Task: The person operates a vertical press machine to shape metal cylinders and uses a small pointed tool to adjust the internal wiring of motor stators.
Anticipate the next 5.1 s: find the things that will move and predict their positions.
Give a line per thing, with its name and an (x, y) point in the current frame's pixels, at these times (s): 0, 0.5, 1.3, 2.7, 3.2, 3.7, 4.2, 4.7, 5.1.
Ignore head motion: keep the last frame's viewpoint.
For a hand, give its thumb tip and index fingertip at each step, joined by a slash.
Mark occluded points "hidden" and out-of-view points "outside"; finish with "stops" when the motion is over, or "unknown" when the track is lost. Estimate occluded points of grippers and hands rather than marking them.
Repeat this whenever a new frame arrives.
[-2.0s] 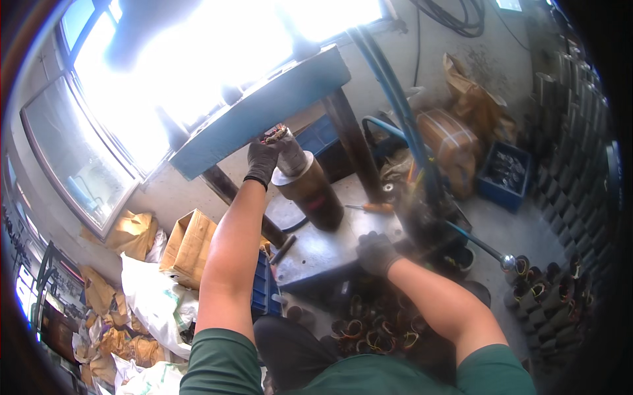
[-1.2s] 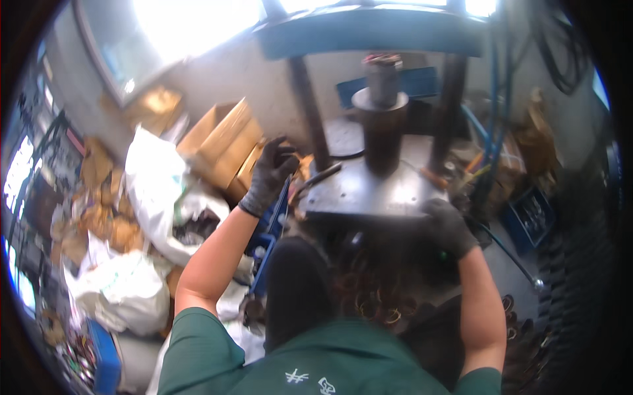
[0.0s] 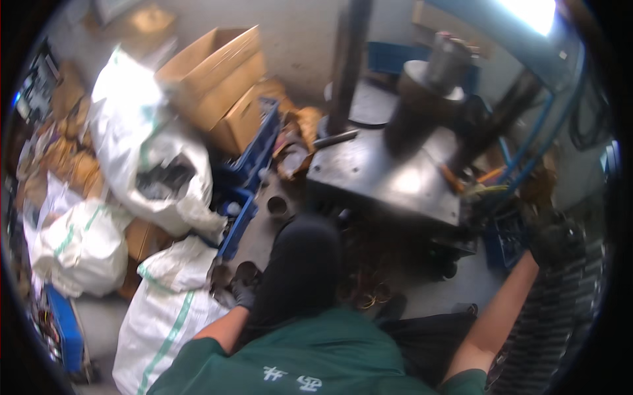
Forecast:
shiny steel cylinder sleeve: (246, 276) (254, 116) (392, 5) (446, 8) (446, 10) (450, 21) (455, 20) (461, 25) (456, 23)
motor stator with copper windings: (448, 62) (448, 62) (448, 62) (448, 62) (448, 62) (451, 72) (451, 71) (456, 75) (451, 72)
blue press lever with chrome knob: (527, 263) (541, 237) (542, 236) hidden hidden (500, 282) (489, 279) stops
left hand: (257, 280)/(248, 279) (229, 125)/(256, 113) (410, 4)/(393, 1) (461, 22)/outside (460, 27)/outside (455, 59)/(434, 41) (468, 62)/(445, 44) (469, 63)/(444, 43) (463, 64)/(441, 40)
right hand: (571, 218)/(577, 224) (567, 231)/(574, 233) (562, 229)/(569, 229) (569, 228)/(573, 223) (558, 242)/(562, 231) (493, 328)/(494, 320) (476, 331)/(481, 332) (480, 331)/(484, 330) (484, 327)/(487, 333)

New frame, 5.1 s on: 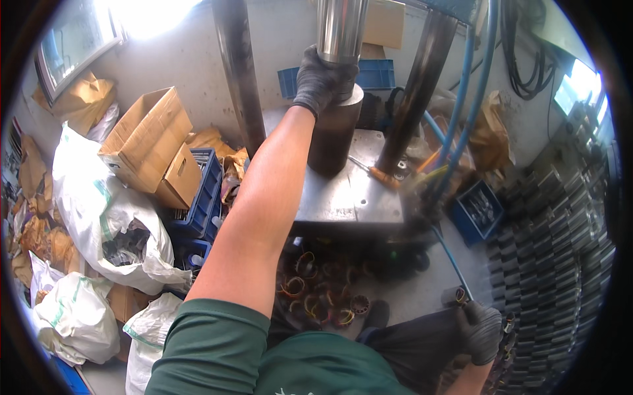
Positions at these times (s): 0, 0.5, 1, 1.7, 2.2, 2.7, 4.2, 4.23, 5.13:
shiny steel cylinder sleeve: (341, 30) (341, 31) (343, 31) (348, 36) (342, 39) (341, 41) (340, 52) stops
left hand: (356, 67)/(333, 51) (357, 68)/(331, 50) (358, 64)/(337, 49) (358, 68)/(335, 48) (356, 66)/(336, 49) (355, 62)/(330, 49) (355, 71)/(340, 65) stops
right hand: (462, 310)/(469, 315) (461, 312)/(468, 314) (484, 281)/(485, 274) (455, 322)/(459, 318) (454, 317)/(462, 320) (453, 317)/(462, 319) (465, 315)/(463, 308) (465, 315)/(463, 308) (467, 313)/(465, 302)

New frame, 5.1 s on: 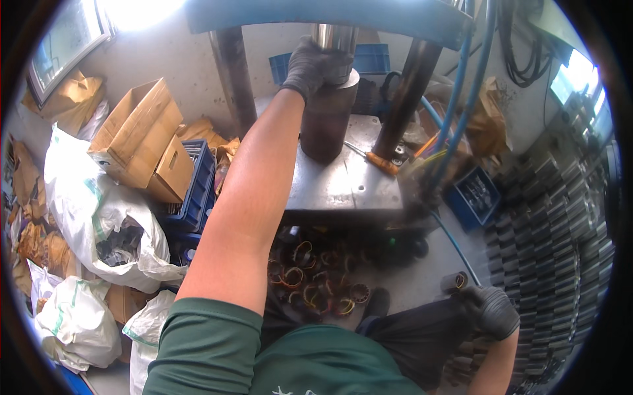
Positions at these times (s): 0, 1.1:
shiny steel cylinder sleeve: (334, 39) (338, 62)
motor stator with copper windings: (335, 69) (336, 97)
blue press lever with chrome knob: (458, 251) (479, 192)
left hand: (351, 57)/(329, 50) (356, 92)/(325, 63)
right hand: (470, 299)/(467, 288) (509, 177)/(517, 166)

